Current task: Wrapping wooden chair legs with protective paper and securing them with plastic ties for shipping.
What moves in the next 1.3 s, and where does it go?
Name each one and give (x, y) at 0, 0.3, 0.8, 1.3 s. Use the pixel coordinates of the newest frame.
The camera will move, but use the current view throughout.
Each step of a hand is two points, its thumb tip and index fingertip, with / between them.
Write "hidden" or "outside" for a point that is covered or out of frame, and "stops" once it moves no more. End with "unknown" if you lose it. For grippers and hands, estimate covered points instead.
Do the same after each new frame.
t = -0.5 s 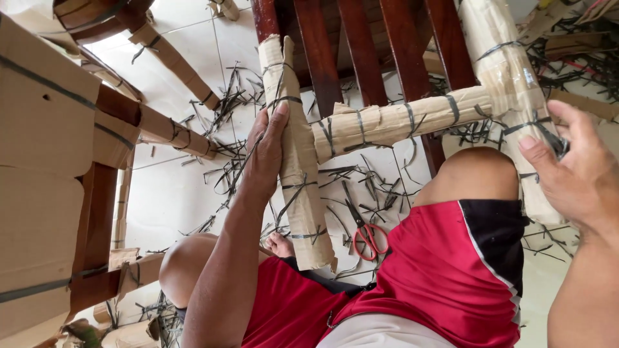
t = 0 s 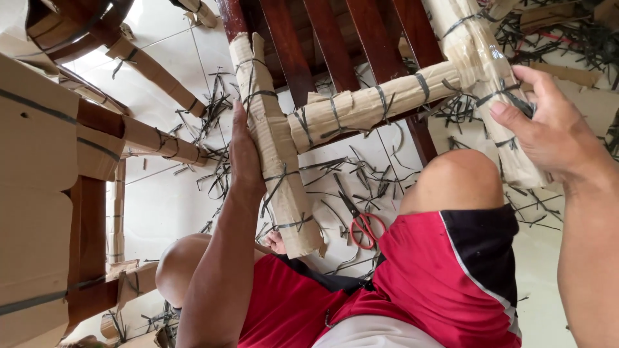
left hand: (236, 109)/(259, 105) (251, 123)/(280, 124) (251, 127)/(279, 126) (252, 112)/(279, 113)
right hand: (495, 111)/(521, 70) (507, 111)/(521, 72) (507, 83)/(487, 67) (499, 77)/(485, 74)

